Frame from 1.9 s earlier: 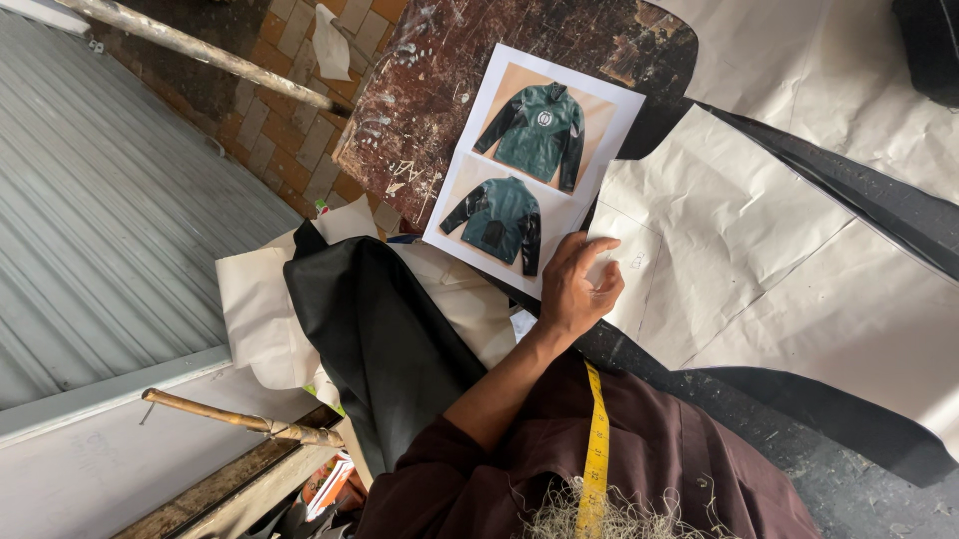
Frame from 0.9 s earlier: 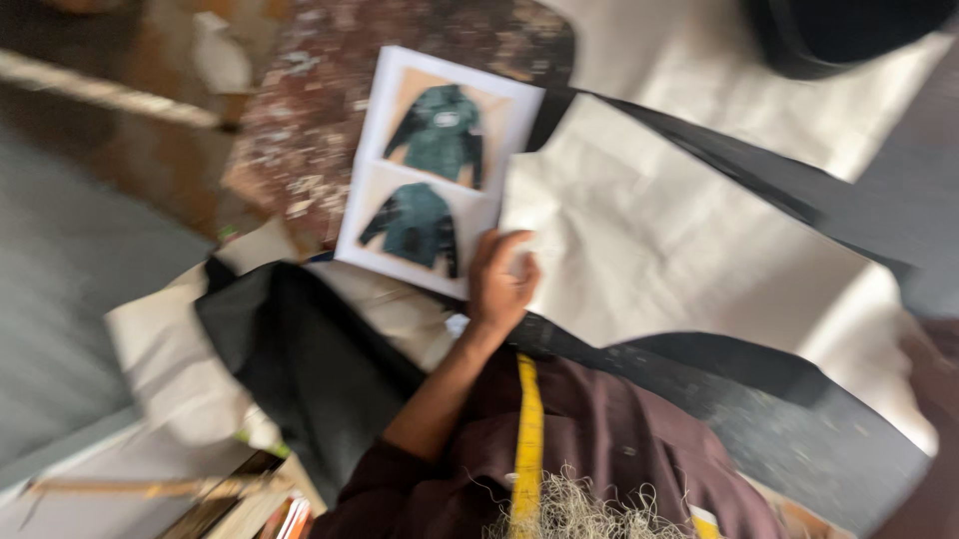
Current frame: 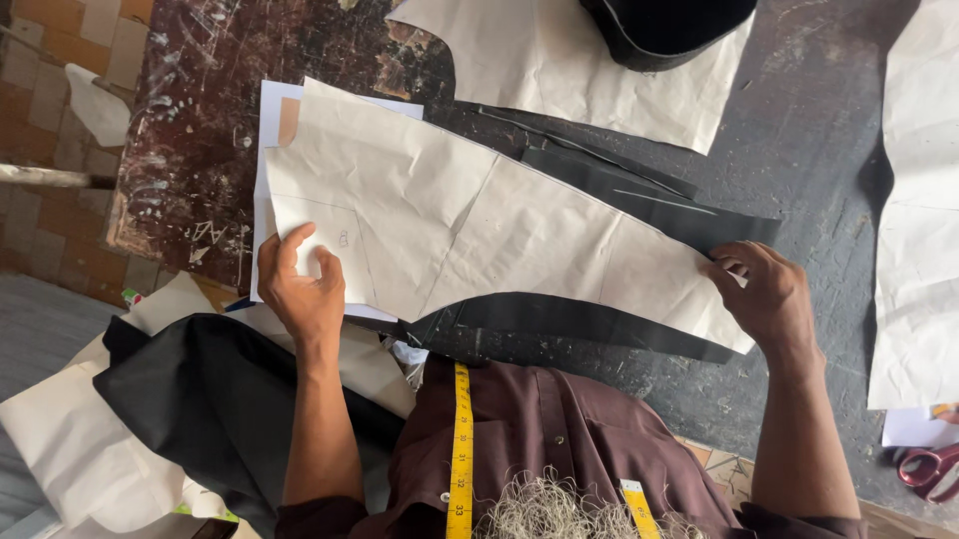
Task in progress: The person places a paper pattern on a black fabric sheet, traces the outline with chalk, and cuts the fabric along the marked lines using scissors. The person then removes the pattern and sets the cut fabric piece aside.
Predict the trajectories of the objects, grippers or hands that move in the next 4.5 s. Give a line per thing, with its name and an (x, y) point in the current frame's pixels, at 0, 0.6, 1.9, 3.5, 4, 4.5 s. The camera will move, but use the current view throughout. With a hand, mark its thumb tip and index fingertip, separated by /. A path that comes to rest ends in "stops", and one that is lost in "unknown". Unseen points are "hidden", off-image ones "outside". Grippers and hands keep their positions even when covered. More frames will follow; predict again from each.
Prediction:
long white paper pattern: (487, 232) (478, 228) (495, 235) (443, 250) stops
cut black fabric piece: (569, 319) (569, 319) (665, 223) hidden (235, 446) (185, 460)
left hand: (319, 252)/(310, 227) (303, 263)/(295, 241) (312, 254)/(299, 228) (529, 354)/(470, 268) (261, 441)/(260, 433) (264, 464)/(227, 430)
right hand: (708, 269)/(715, 253) (701, 276)/(717, 256) (755, 260)/(779, 264) unknown

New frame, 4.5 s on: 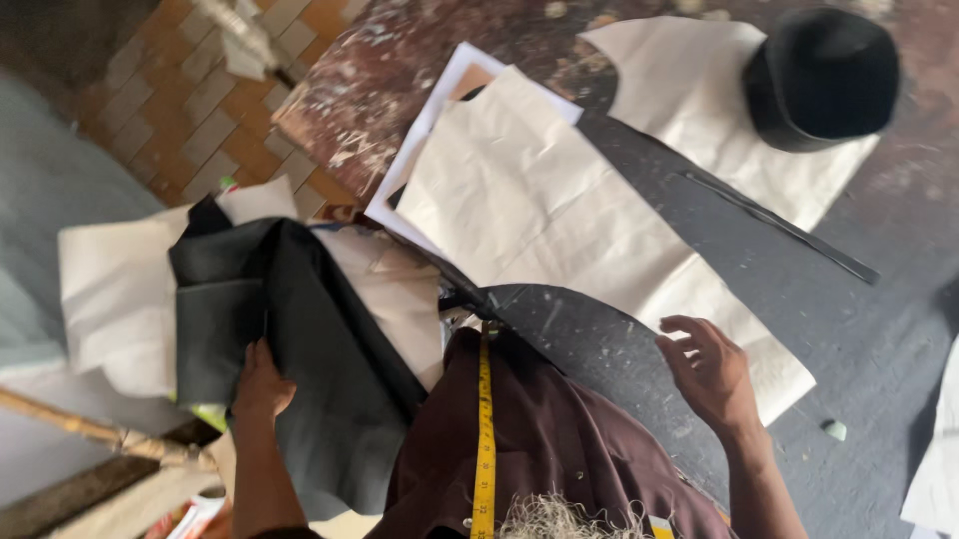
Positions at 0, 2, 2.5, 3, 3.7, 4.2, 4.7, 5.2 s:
cut black fabric piece: (219, 338) (242, 322) stops
left hand: (284, 373)/(264, 328) outside outside outside outside outside outside (510, 502)/(530, 471)

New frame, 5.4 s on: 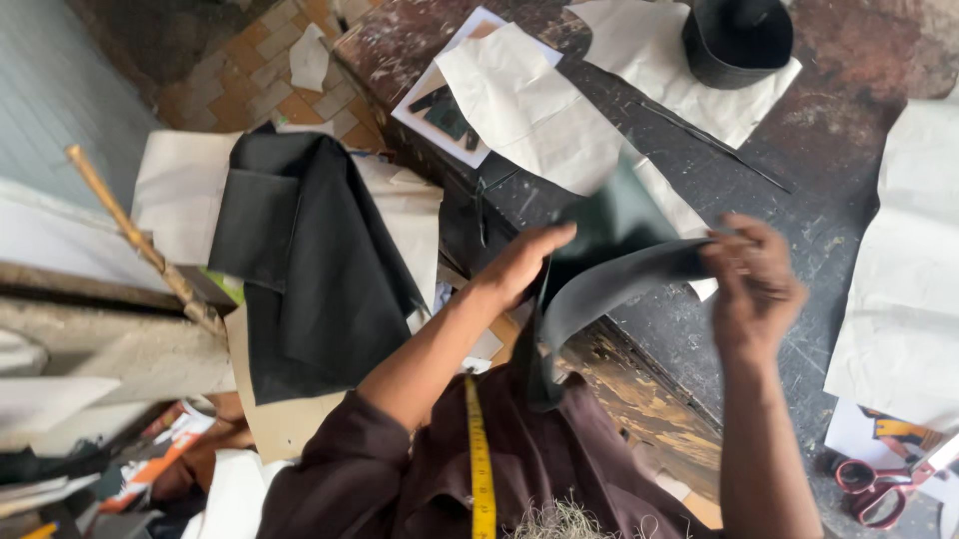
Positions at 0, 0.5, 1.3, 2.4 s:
green leather piece with dark backing: (614, 255) (652, 194) (604, 130) (612, 164)
left hand: (562, 222)/(584, 226) (538, 120)/(536, 112) (526, 97)/(532, 110) (535, 111)/(529, 125)
right hand: (711, 249)/(713, 248) (787, 345)/(789, 340) (607, 165)/(611, 130) (684, 217)/(689, 237)

